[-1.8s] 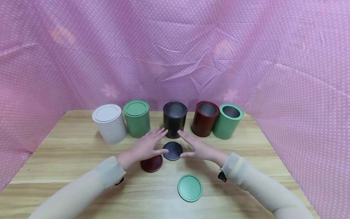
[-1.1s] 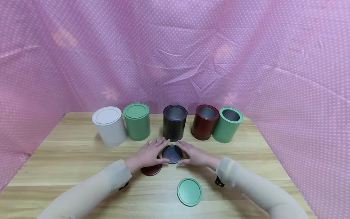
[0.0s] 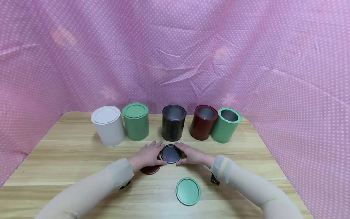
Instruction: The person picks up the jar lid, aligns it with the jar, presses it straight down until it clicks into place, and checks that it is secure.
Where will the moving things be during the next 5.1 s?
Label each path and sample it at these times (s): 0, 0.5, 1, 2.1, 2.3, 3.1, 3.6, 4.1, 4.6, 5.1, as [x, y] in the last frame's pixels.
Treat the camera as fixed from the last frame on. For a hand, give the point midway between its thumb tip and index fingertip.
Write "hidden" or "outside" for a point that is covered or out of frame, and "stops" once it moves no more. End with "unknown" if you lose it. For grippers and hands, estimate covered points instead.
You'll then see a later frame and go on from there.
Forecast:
black round lid: [171, 154] [171, 154] [173, 157] [173, 154] [173, 153] [173, 146] [173, 138] [175, 131] [176, 120] [176, 112]
left hand: [163, 153] [164, 153] [166, 157] [166, 155] [168, 154] [166, 146] [166, 138] [167, 130] [168, 120] [169, 113]
right hand: [173, 154] [173, 153] [174, 156] [175, 154] [175, 153] [176, 145] [177, 138] [179, 130] [181, 120] [180, 113]

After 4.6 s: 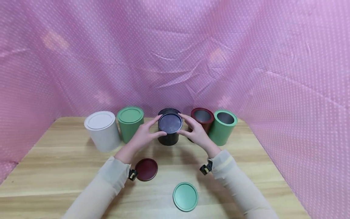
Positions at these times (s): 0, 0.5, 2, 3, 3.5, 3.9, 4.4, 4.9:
black round lid: [170, 123] [171, 115] stops
left hand: [161, 123] [163, 116] stops
right hand: [175, 123] [174, 116] stops

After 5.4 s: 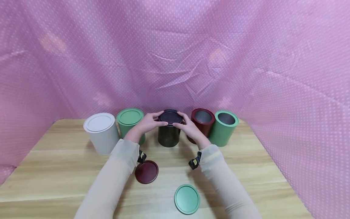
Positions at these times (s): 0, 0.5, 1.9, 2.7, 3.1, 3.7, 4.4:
left hand: [164, 117] [163, 117] [163, 116] [160, 121] [153, 135] [145, 156] [139, 167]
right hand: [173, 118] [172, 118] [172, 117] [174, 122] [172, 135] [163, 158] [152, 167]

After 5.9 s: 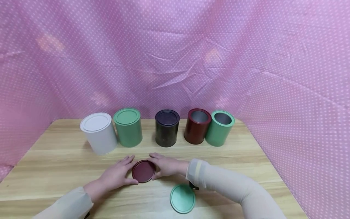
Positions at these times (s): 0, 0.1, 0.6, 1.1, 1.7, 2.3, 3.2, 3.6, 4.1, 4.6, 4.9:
dark red round lid: [143, 171] [144, 172] [144, 170] [144, 167] [150, 157] [160, 151] [187, 141] [193, 132] [204, 120] [203, 115] [204, 114]
left hand: [136, 171] [137, 171] [137, 170] [139, 168] [143, 156] [152, 150] [180, 140] [186, 132] [196, 120] [196, 115] [197, 113]
right hand: [147, 169] [147, 169] [147, 168] [147, 166] [153, 155] [163, 149] [193, 139] [199, 132] [207, 121] [207, 116] [208, 114]

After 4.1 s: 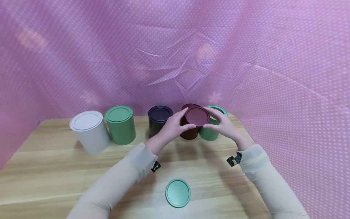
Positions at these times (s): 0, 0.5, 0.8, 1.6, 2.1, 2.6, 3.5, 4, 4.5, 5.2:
dark red round lid: [197, 116] [197, 111] [198, 110] [193, 109] stops
left hand: [189, 117] [190, 112] [190, 110] [186, 108] [186, 111] stops
right hand: [201, 117] [201, 113] [202, 111] [196, 109] [196, 111] stops

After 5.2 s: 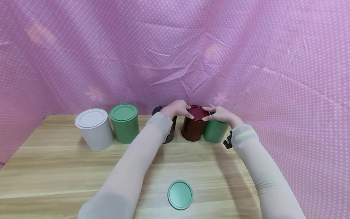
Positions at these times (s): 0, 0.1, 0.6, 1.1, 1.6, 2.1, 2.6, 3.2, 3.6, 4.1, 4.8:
left hand: [189, 112] [189, 113] [190, 114] [190, 114] [191, 114] [187, 113] [183, 121] [177, 146] [172, 169] [169, 184] [171, 194]

